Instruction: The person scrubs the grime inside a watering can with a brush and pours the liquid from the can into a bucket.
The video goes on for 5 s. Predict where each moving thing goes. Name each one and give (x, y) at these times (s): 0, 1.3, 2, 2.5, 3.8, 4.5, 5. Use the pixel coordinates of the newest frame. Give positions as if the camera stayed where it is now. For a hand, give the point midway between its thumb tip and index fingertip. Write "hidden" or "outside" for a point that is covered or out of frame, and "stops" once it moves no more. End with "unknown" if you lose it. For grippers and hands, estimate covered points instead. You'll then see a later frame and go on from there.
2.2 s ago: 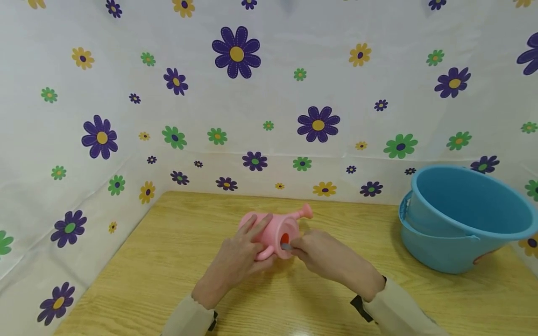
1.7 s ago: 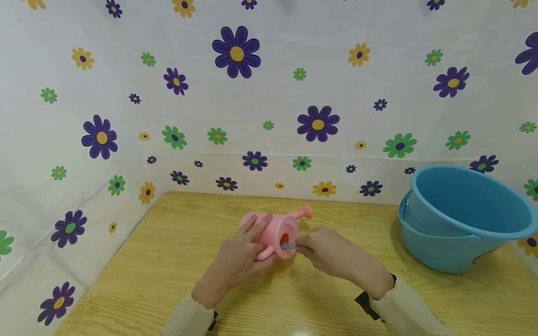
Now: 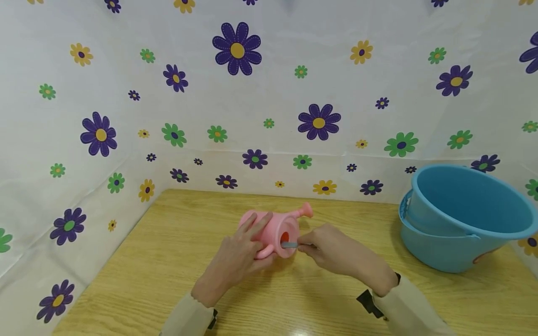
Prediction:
right hand: (290, 248) (285, 239) (293, 238) (283, 239) (287, 235) (290, 236) (280, 239)

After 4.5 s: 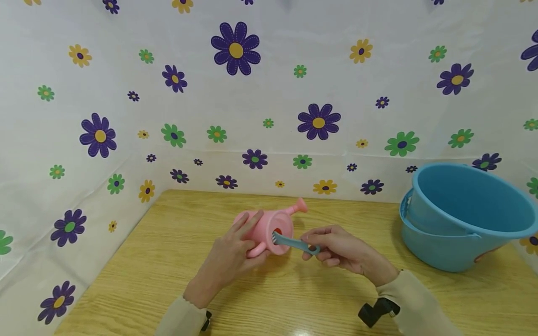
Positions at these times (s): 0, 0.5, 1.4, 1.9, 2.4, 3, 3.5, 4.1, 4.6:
small blue brush: (294, 244) (288, 247) (283, 246) (289, 242) (289, 242) (283, 245) (279, 245) (283, 245) (288, 245)
right hand: (290, 236) (280, 239) (273, 239) (287, 236) (288, 237) (279, 241) (273, 243) (280, 245) (283, 244)

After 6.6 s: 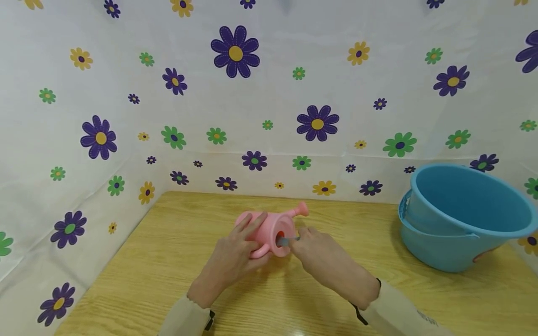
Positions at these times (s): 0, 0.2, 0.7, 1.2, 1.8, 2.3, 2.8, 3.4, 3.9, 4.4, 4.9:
right hand: (288, 241) (288, 242) (283, 243) (280, 242) (284, 245) (287, 245) (282, 244) (277, 243) (276, 246) (283, 247) (283, 246)

